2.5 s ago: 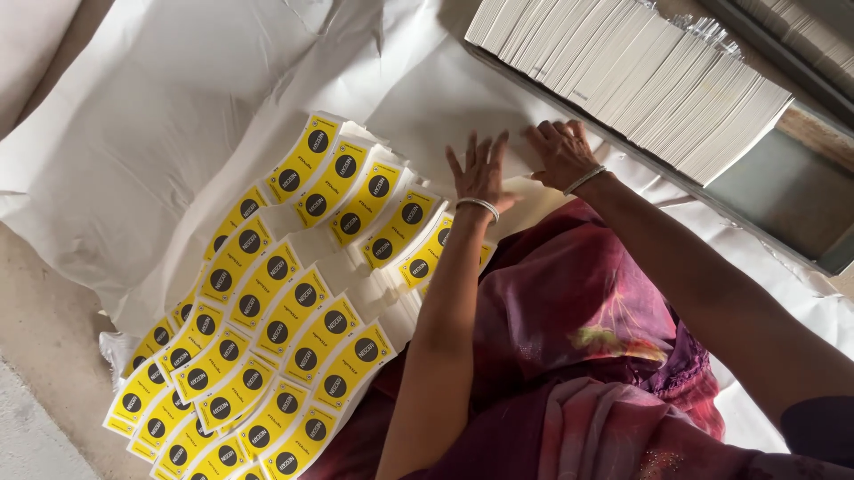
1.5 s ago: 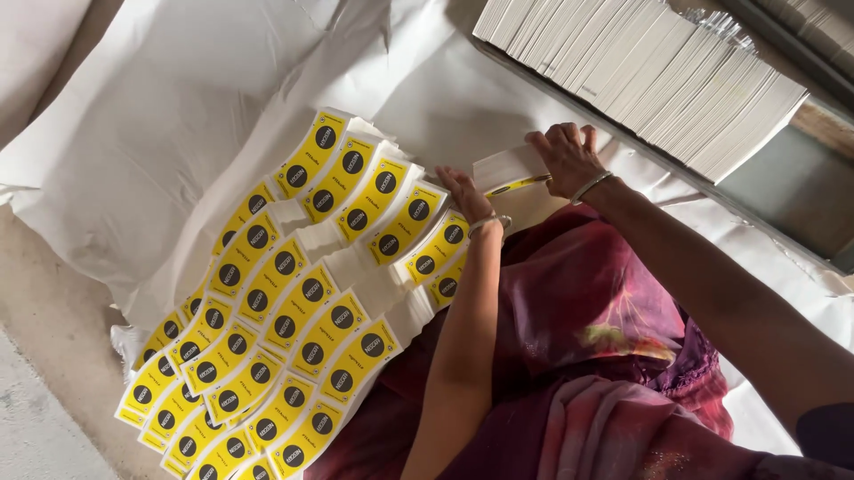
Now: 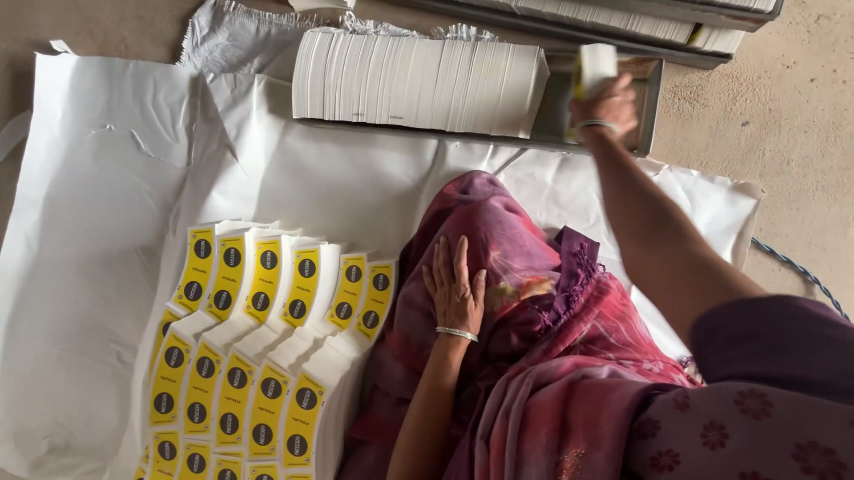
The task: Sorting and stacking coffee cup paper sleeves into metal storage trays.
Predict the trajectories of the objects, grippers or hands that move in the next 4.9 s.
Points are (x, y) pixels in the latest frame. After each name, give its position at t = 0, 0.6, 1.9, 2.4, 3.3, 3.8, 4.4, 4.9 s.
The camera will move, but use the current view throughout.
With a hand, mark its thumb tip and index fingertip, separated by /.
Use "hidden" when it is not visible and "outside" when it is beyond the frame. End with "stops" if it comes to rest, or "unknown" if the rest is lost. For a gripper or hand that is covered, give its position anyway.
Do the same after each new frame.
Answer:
stack of yellow cup sleeves: (594, 77) (549, 94) (550, 82) hidden hidden hidden hidden hidden
stack of yellow cup sleeves: (303, 285) (303, 285) (303, 285) (303, 285) (301, 307) (305, 314) (266, 326) (372, 186)
left hand: (484, 270)/(461, 238) (483, 275)/(459, 243) (478, 268)/(452, 240) (409, 394)/(408, 372) (314, 257)/(315, 228) (296, 241)/(311, 217) (297, 244)/(321, 216) (304, 251)/(319, 213)
right hand: (571, 107)/(618, 81) (537, 84)/(565, 86) (516, 112)/(569, 61) (387, 147)/(379, 142) (335, 250)/(337, 225) (335, 259)/(331, 234) (340, 299)/(342, 274) (404, 157)/(420, 146)

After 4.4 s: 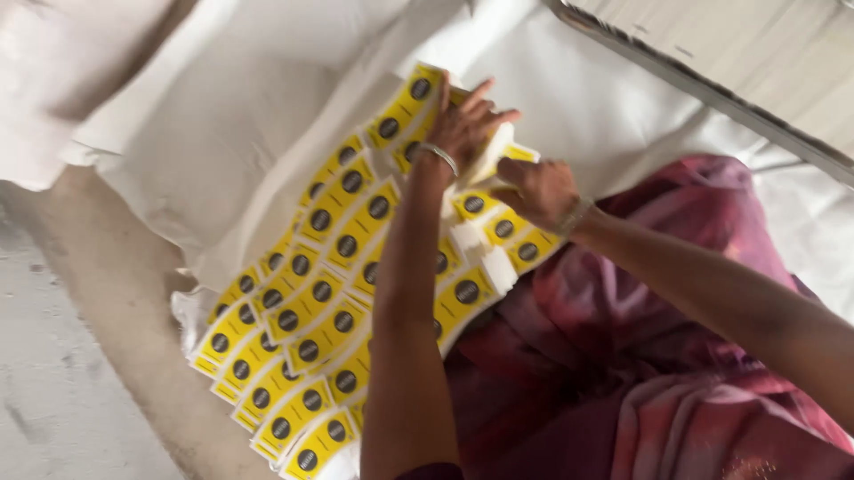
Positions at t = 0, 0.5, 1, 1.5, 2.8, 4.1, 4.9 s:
stack of yellow cup sleeves: (491, 156) (596, 100) (595, 108) stops
stack of yellow cup sleeves: hidden (494, 187) (499, 179) (500, 186) (606, 97) hidden hidden
double stack of yellow cup sleeves: (519, 236) (519, 236) (519, 236) (519, 236) (519, 236) (531, 220) (551, 219)
left hand: (474, 123)/(511, 109) (476, 133)/(515, 104) (492, 116)/(504, 109) (511, 113)/(501, 113) (486, 135)/(491, 122) (519, 184)/(529, 176) (560, 194)/(560, 167)
right hand: (493, 192)/(506, 171) (604, 101)/(621, 100) (513, 156)/(522, 138) (505, 165)/(523, 153) (623, 92)/(630, 92) (534, 222)/(546, 196) (548, 226)/(557, 207)

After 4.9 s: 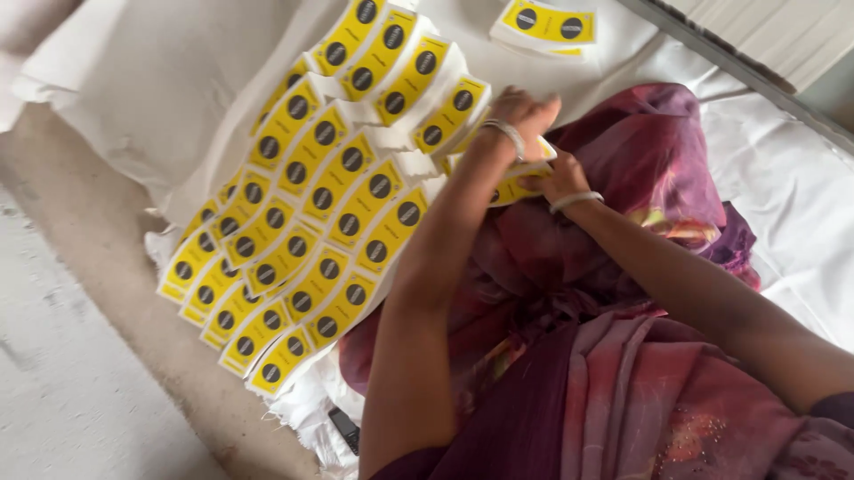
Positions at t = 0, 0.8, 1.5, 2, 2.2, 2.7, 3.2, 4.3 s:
double stack of yellow cup sleeves: (514, 173) (511, 181) (550, 183) (535, 408) outside outside outside (267, 456)
left hand: (531, 148)/(532, 118) (509, 170)/(500, 141) (537, 113)/(506, 102) (521, 240)/(456, 207) (503, 273)/(465, 216) (492, 312)/(453, 265) (452, 286)/(460, 244) (279, 362)/(281, 299)
right hand: (520, 182)/(530, 162) (514, 186)/(522, 163) (576, 130)/(560, 90) (546, 202)/(546, 163) (545, 261)/(528, 197) (511, 298)/(524, 267) (530, 308)/(513, 264) (365, 320)/(313, 273)

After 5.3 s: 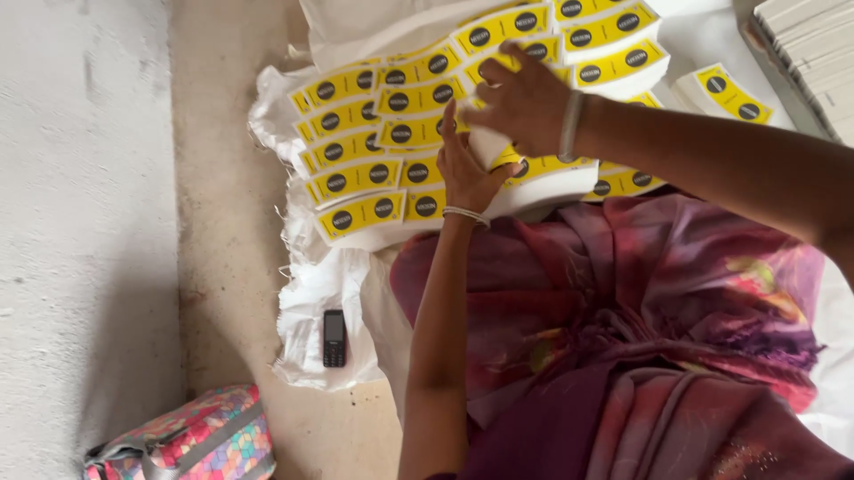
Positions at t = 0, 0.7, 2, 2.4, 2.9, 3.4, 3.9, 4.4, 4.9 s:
double stack of yellow cup sleeves: (491, 140) (505, 147) (745, 255) outside outside outside outside outside outside
left hand: (521, 171)/(450, 103) (508, 164)/(451, 101) (771, 258)/(761, 216) (853, 312)/(826, 267) (801, 346)/(807, 319) (788, 346)/(808, 325) (800, 341)/(813, 320) stops
right hand: (520, 153)/(466, 117) (525, 176)/(518, 112) (754, 311)/(745, 260) outside outside (850, 318)/outside outside (846, 340)/outside outside

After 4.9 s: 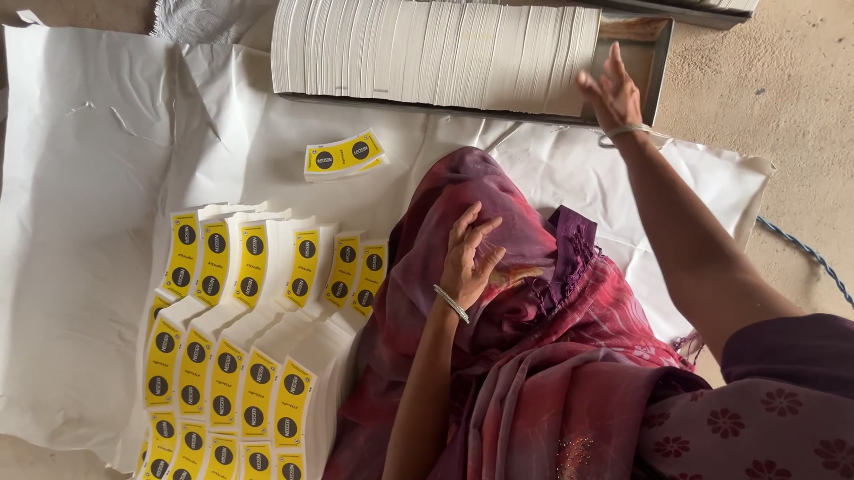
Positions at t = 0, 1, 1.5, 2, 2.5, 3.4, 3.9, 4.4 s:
stack of yellow cup sleeves: (343, 156) (343, 156) (375, 176) (367, 172) (367, 186) (378, 189) stops
left hand: (507, 249)/(499, 220) (398, 207)/(400, 197) (384, 186)/(376, 187) (389, 193)/(357, 175) (402, 201)/(340, 181) (385, 200)/(320, 189) (371, 206)/(334, 206) (384, 203)/(332, 181)
right hand: (576, 81)/(622, 41) (421, 128)/(414, 109) (385, 194)/(381, 159) (387, 182)/(376, 100) (403, 182)/(373, 148) (422, 193)/(400, 153) (421, 162)/(396, 150) (416, 199)/(396, 159)

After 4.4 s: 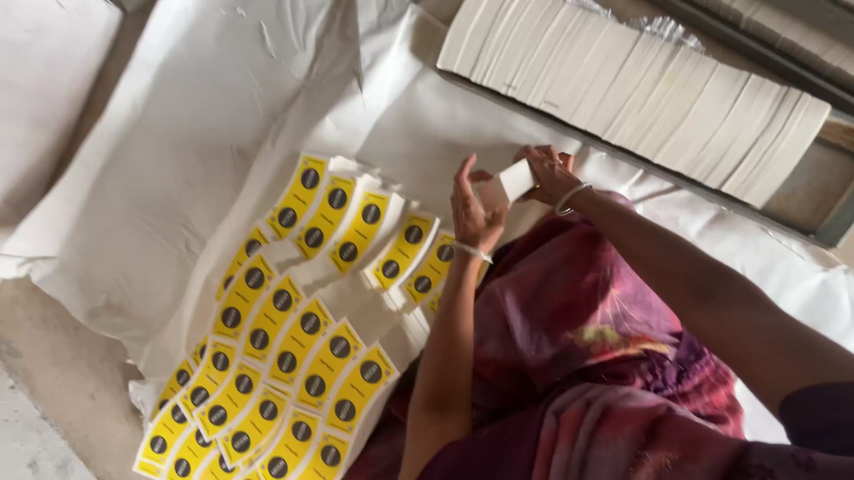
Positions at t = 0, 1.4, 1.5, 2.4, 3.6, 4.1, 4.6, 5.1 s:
stack of yellow cup sleeves: (510, 183) (760, 129) (752, 131) (746, 150) hidden hidden hidden hidden
double stack of yellow cup sleeves: (434, 276) (434, 276) (434, 276) (434, 276) (434, 276) (429, 209) (434, 211) (439, 214)
left hand: (511, 195)/(469, 156) (623, 267)/(622, 235) (624, 265)/(623, 233) (624, 278)/(624, 246) (494, 301)/(477, 303) (499, 310)/(480, 303) (440, 272)/(430, 255) (440, 257)/(430, 241)
right hand: (517, 204)/(516, 160) (729, 145)/(772, 140) (729, 142)/(759, 144) (740, 145)/(771, 142) (522, 154)/(529, 134) (446, 190)/(457, 181) (436, 197)/(449, 177) (438, 205)/(458, 183)

